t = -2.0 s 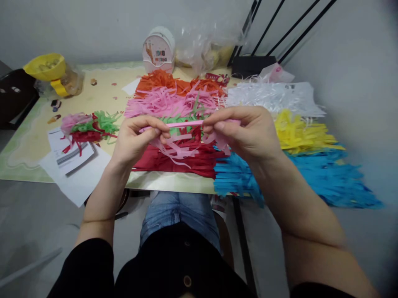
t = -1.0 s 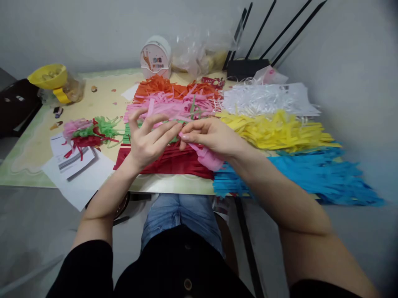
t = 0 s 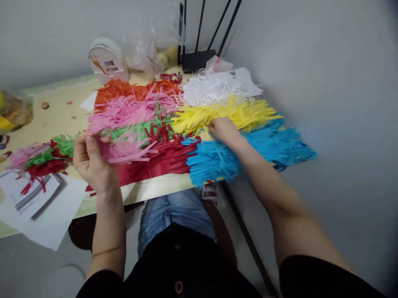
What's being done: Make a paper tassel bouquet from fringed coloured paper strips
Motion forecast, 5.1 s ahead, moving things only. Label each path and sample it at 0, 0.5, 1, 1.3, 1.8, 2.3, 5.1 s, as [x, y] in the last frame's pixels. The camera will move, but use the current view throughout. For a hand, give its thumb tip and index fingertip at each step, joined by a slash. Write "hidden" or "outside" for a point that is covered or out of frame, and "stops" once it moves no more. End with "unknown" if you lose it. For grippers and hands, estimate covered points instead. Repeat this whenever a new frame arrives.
pink fringed paper strip: [121, 149] [152, 155] [145, 155] [143, 157] [143, 156] [143, 158] [37, 158]
left hand: [92, 132]/[98, 139] [140, 140]/[140, 139] [130, 149]/[131, 151] [128, 148]/[126, 153] [126, 152]/[125, 154] [123, 153]/[124, 155] [125, 103]/[123, 103]
right hand: [211, 127]/[209, 129] [181, 129]/[179, 126] [125, 152]/[131, 149] [123, 152]/[129, 149] [123, 149]/[129, 149] [117, 155]/[124, 149] [148, 97]/[147, 98]

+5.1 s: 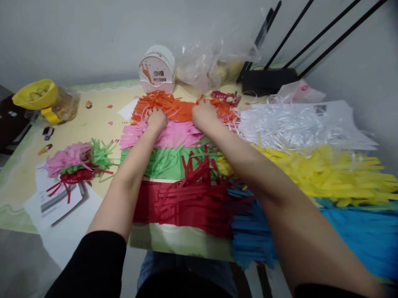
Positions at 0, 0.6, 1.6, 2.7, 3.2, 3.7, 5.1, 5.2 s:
orange fringed paper strip: [180, 109] [178, 110] [182, 109] hidden [170, 149] [200, 179] [252, 201] [259, 204]
left hand: [165, 114]/[161, 112] [163, 113]/[161, 112] [175, 114]/[179, 114] unknown
right hand: [193, 114]/[191, 112] [190, 117]/[188, 118] [185, 116]/[185, 114] [174, 123]/[174, 121] [173, 156]/[167, 141] [233, 196]/[229, 167] [286, 216]/[253, 199] [317, 232]/[282, 217]

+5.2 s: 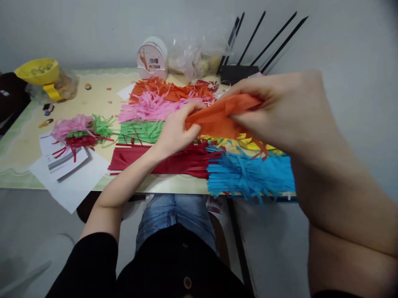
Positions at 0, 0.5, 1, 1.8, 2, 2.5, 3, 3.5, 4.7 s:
orange fringed paper strip: [215, 118] [203, 117] [194, 118] [179, 121] [177, 122] [183, 123] [185, 116] [184, 118] [184, 119]
left hand: [198, 125]/[205, 116] [170, 122]/[183, 105] [173, 118]/[166, 126] unknown
right hand: [234, 112]/[220, 110] [233, 115]/[219, 109] [227, 113]/[215, 122] [228, 93]/[227, 62] [187, 125]/[191, 123] [194, 125]/[202, 122] [209, 110]/[204, 114] [201, 122]/[199, 115] [208, 120]/[203, 121]

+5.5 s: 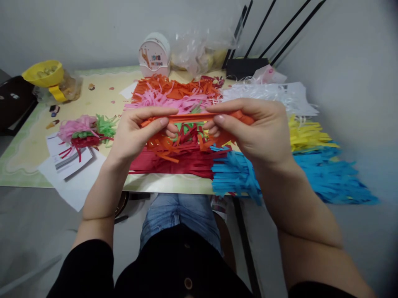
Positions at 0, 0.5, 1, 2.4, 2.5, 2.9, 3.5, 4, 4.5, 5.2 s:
orange fringed paper strip: [189, 118] [189, 124] [189, 139] [165, 139] [168, 141] [189, 148] [176, 149] [172, 152] [175, 161] [73, 120]
left hand: [172, 118]/[173, 118] [168, 129]/[166, 138] [183, 139]/[182, 142] [144, 117]/[144, 124] [155, 122]/[155, 126] [188, 133]/[184, 133] [176, 137]/[176, 140] [173, 140]/[171, 141] [179, 146]/[175, 151] [71, 118]/[59, 118]
right hand: [208, 117]/[208, 114] [216, 127]/[210, 133] [208, 154]/[197, 155] [256, 144]/[251, 145] [253, 145]/[249, 145] [238, 128]/[235, 127] [176, 136]/[178, 135] [170, 138]/[172, 139] [171, 149]/[171, 148] [163, 129]/[160, 123]

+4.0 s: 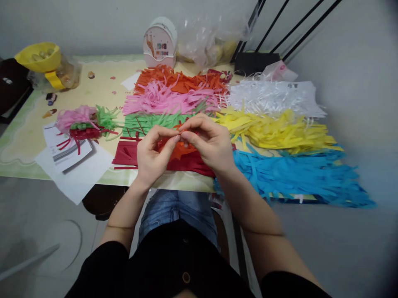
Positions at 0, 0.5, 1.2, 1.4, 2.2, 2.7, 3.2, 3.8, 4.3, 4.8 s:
orange fringed paper strip: [179, 148] [183, 158] [71, 109] [61, 104] [86, 107] stops
orange fringed paper strip: hidden hidden hidden hidden [180, 83] [181, 82] [182, 82] [185, 80] [188, 34] outside
left hand: [181, 136]/[178, 136] [188, 142]/[181, 147] [69, 107]/[55, 106] [86, 118]/[77, 119] [172, 88]/[178, 87] [178, 93]/[176, 92] [177, 90]/[177, 90] [173, 81]/[178, 80] [173, 20]/[179, 5] outside
right hand: [179, 133]/[178, 134] [179, 146]/[178, 144] [168, 123]/[165, 117] [180, 117]/[177, 116] [184, 94]/[182, 92] [188, 90]/[187, 93] [189, 89]/[187, 92] [177, 95]/[175, 94] [164, 96]/[164, 90] [173, 92]/[172, 93]

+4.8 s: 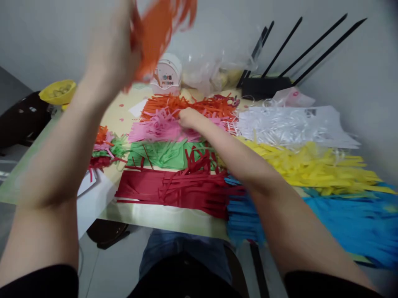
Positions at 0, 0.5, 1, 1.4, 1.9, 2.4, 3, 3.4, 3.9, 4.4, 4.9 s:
orange fringed paper strip: [154, 33] [176, 150] [206, 149] [212, 191] [217, 191] [208, 187] [219, 193] [218, 200] [215, 194] [216, 200] [213, 196]
left hand: [139, 34]/[148, 16] [155, 153]/[159, 146] [165, 151]/[168, 133] [161, 186]/[172, 172] [200, 194]/[183, 187] [188, 189]/[173, 185] [184, 194]/[182, 189] [198, 203]/[170, 205] [195, 199]/[182, 192] [188, 204]/[188, 205] [198, 202]/[166, 207]
right hand: [180, 121]/[179, 120] [187, 151]/[189, 141] [236, 162]/[227, 152] [267, 193]/[248, 203] [284, 204]/[247, 215] [214, 202]/[235, 198] [247, 199]/[253, 195] [241, 203]/[255, 204] [236, 198]/[245, 197] [244, 208]/[239, 206] [234, 200]/[226, 191]

